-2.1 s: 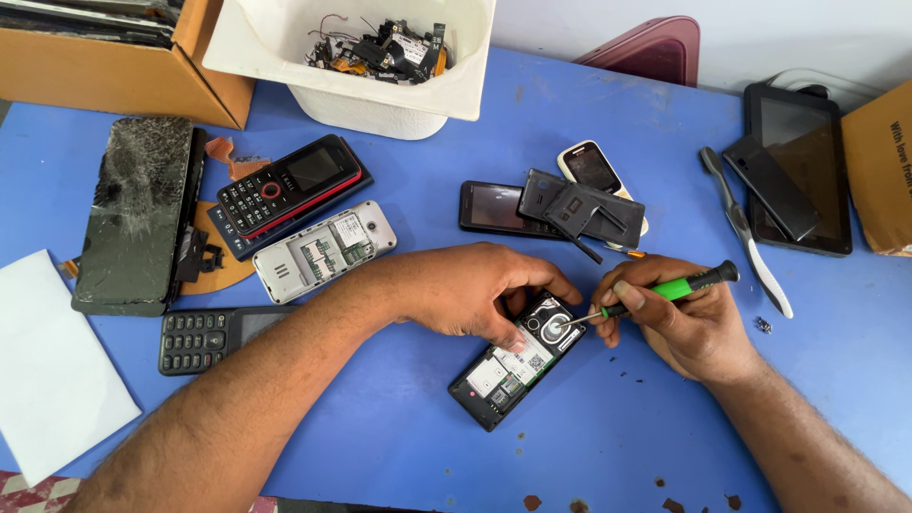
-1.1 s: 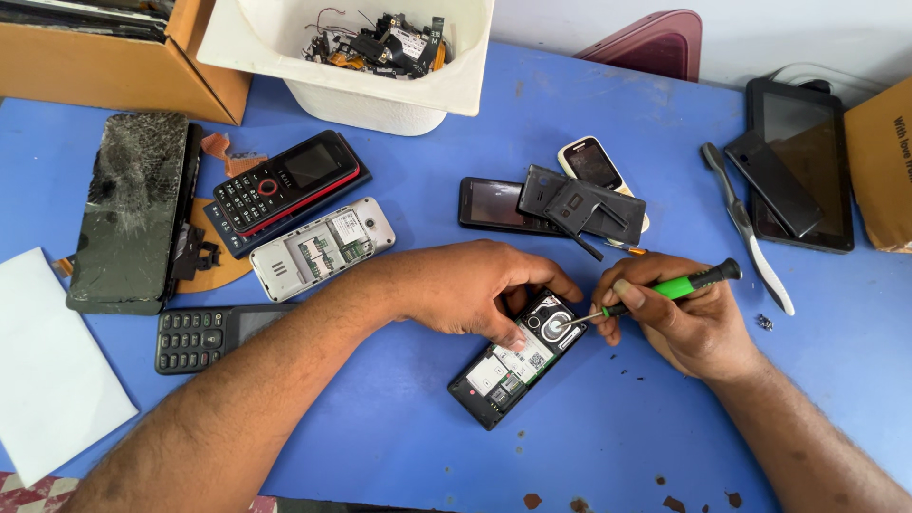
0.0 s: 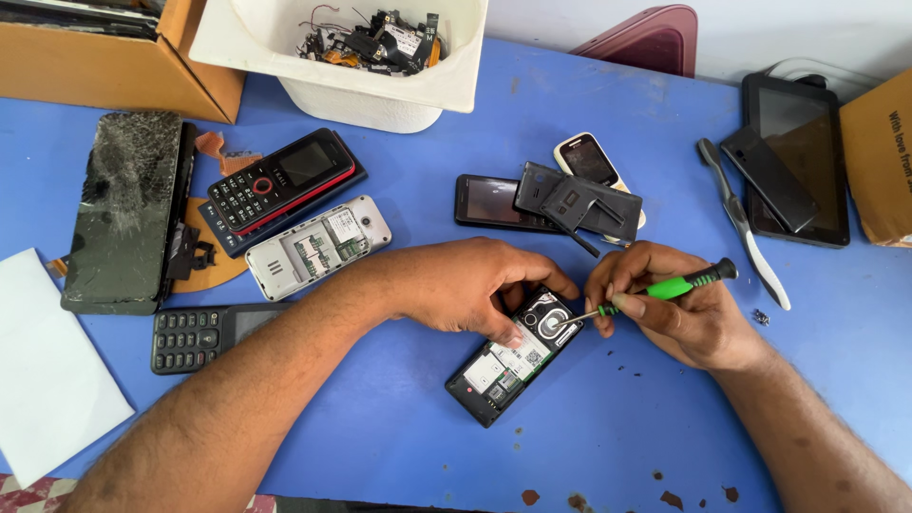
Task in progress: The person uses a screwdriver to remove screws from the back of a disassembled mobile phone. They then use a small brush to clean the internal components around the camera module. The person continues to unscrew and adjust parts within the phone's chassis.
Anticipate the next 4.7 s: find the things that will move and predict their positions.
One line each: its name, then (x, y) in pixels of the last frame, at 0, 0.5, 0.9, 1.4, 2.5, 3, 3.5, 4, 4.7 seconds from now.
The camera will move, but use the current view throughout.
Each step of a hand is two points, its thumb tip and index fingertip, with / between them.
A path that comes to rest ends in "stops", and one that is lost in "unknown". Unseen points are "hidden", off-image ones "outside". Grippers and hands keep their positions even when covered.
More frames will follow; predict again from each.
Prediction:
green and black screwdriver: (656, 292) (652, 286) (649, 283) (648, 282) (674, 295) (673, 281) (673, 281) (729, 293) (686, 288)
right hand: (630, 302)/(619, 295) (628, 297)/(621, 292) (626, 290)/(607, 293) (625, 285)/(607, 293) (648, 322)/(642, 317) (646, 306)/(639, 305) (644, 302)/(641, 303) (694, 301)/(681, 285) (659, 301)/(655, 276)

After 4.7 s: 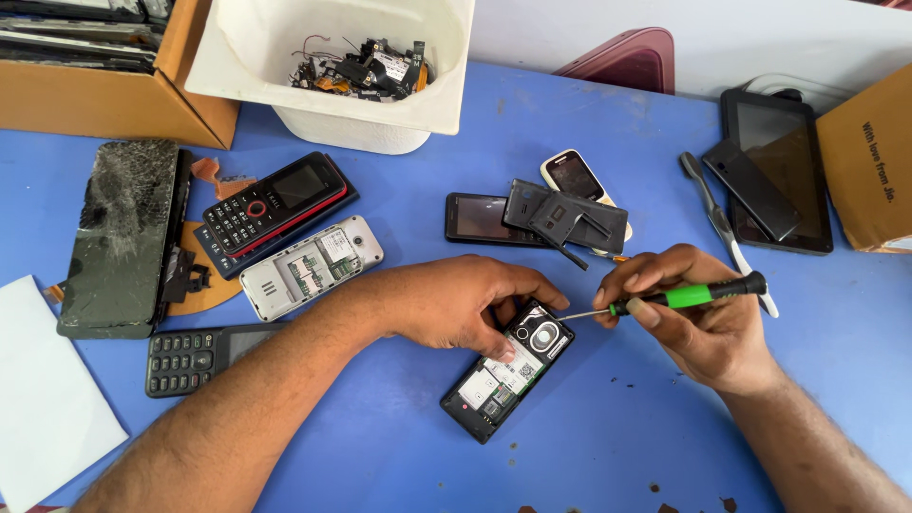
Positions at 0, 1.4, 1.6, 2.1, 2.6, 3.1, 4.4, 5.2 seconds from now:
green and black screwdriver: (670, 299) (652, 309) (656, 307) (662, 306) (665, 307) (683, 298) (655, 271) (655, 278)
left hand: (508, 364)/(559, 306) (525, 362)/(551, 311) (525, 362)/(550, 311) (527, 363)/(553, 314) (523, 361)/(549, 313) (525, 363)/(554, 312) (514, 372)/(542, 322) (514, 372)/(545, 322)
right hand: (645, 312)/(640, 288) (622, 331)/(646, 333) (627, 330)/(645, 331) (636, 331)/(648, 330) (640, 334)/(652, 335) (656, 321)/(667, 325) (624, 283)/(626, 287) (620, 289)/(629, 294)

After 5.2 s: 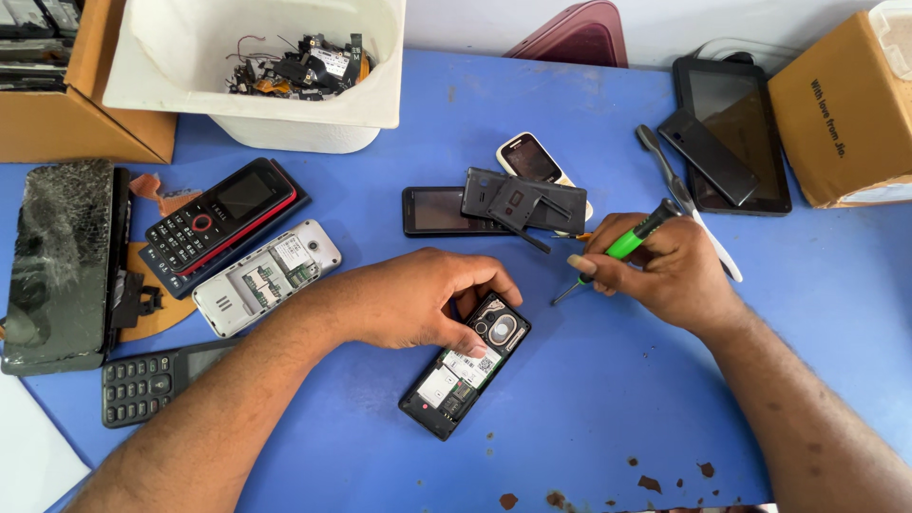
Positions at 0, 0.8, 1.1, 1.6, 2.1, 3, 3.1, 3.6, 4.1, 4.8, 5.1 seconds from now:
green and black screwdriver: (617, 252) (618, 236) (621, 236) (621, 227) (629, 238) (588, 290) (590, 287) (587, 291) (592, 292) (577, 284) (583, 279)
right hand: (584, 267)/(594, 270) (617, 228)/(592, 256) (601, 248)/(590, 254) (583, 267)/(582, 266) (586, 282)/(581, 254) (584, 289)/(551, 271) (576, 293)/(553, 257) (606, 259)/(601, 243) (745, 238)/(629, 231) (593, 273)/(592, 237) (574, 292)/(591, 225)

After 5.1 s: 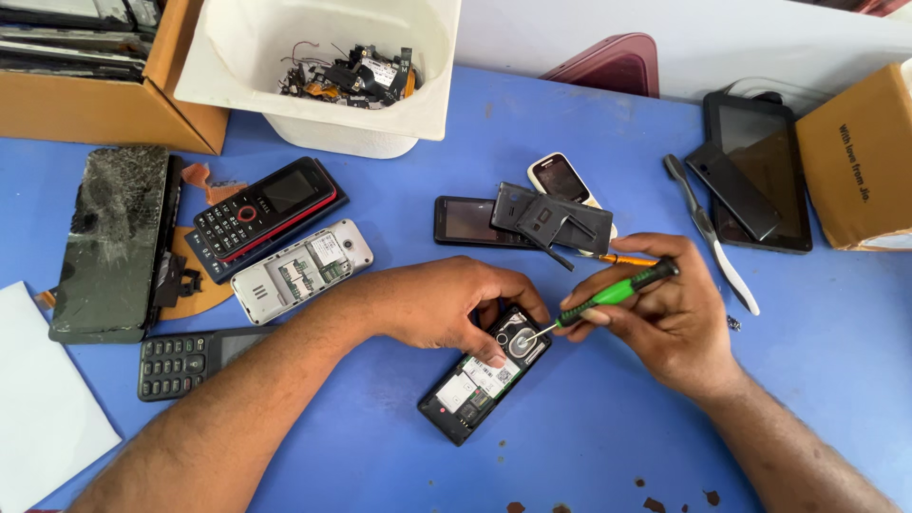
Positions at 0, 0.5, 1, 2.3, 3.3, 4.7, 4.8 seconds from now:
left hand: (499, 372)/(538, 325) (503, 374)/(537, 330) (502, 371)/(540, 326) (508, 374)/(546, 331) (501, 380)/(536, 305) stops
right hand: (598, 309)/(620, 244) (599, 307)/(633, 236) (600, 309)/(647, 245) (606, 297)/(640, 249) (596, 280)/(595, 260) (603, 295)/(671, 256) (604, 296)/(672, 260)

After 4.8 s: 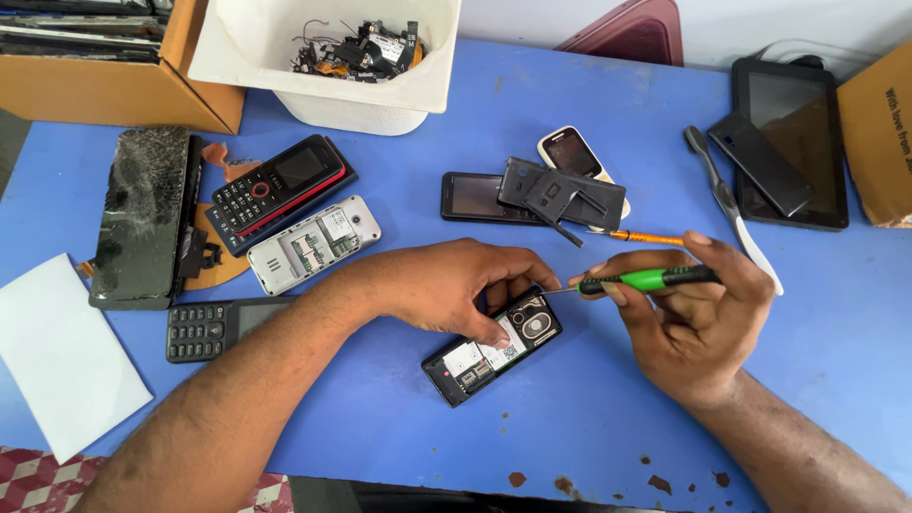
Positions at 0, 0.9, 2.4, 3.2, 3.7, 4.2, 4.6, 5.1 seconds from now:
green and black screwdriver: (636, 281) (619, 309) (623, 243) (632, 281) (629, 298) (639, 285) (639, 286) (642, 333)
right hand: (621, 277)/(694, 238) (597, 311)/(661, 267) (614, 244)/(675, 170) (623, 279)/(700, 234) (616, 301)/(673, 271) (628, 285)/(694, 241) (626, 288)/(695, 245) (616, 328)/(641, 304)

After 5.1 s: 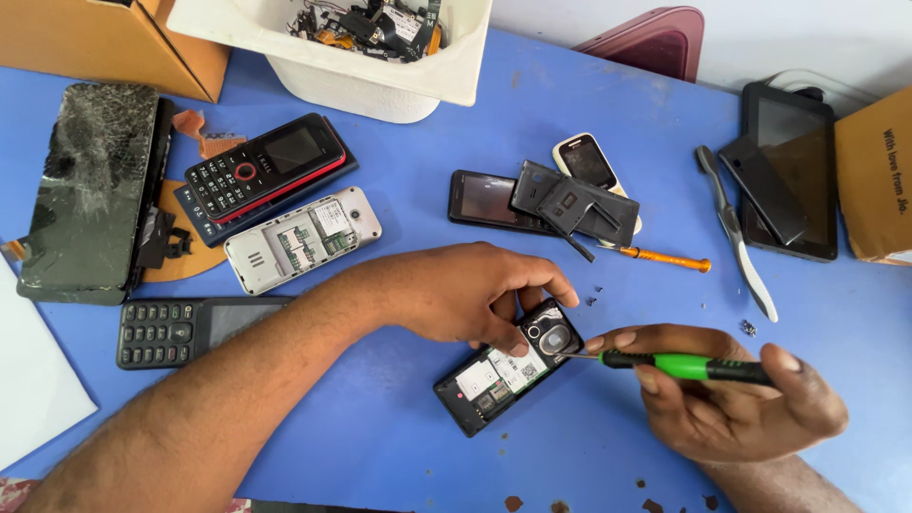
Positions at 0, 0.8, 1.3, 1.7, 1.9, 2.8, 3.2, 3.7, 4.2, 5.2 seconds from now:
green and black screwdriver: (673, 365) (569, 455) (539, 454) (554, 450) (604, 397) (543, 448) (543, 446) (554, 446) (540, 447) (534, 448)
left hand: (522, 361)/(570, 304) (524, 348)/(559, 299) (531, 336)/(559, 294) (531, 349)/(562, 297) (530, 347)/(561, 299) (532, 322)/(559, 293) (533, 320)/(559, 292) (532, 326)/(558, 294) (534, 321)/(557, 294) (515, 357)/(557, 292)
right hand: (642, 357)/(674, 334) (535, 428)/(559, 414) (525, 436)/(525, 418) (539, 440)/(539, 420) (589, 405)/(624, 386) (512, 468)/(539, 429) (514, 460)/(531, 417) (534, 466)/(532, 440) (509, 468)/(518, 439) (494, 495)/(537, 445)

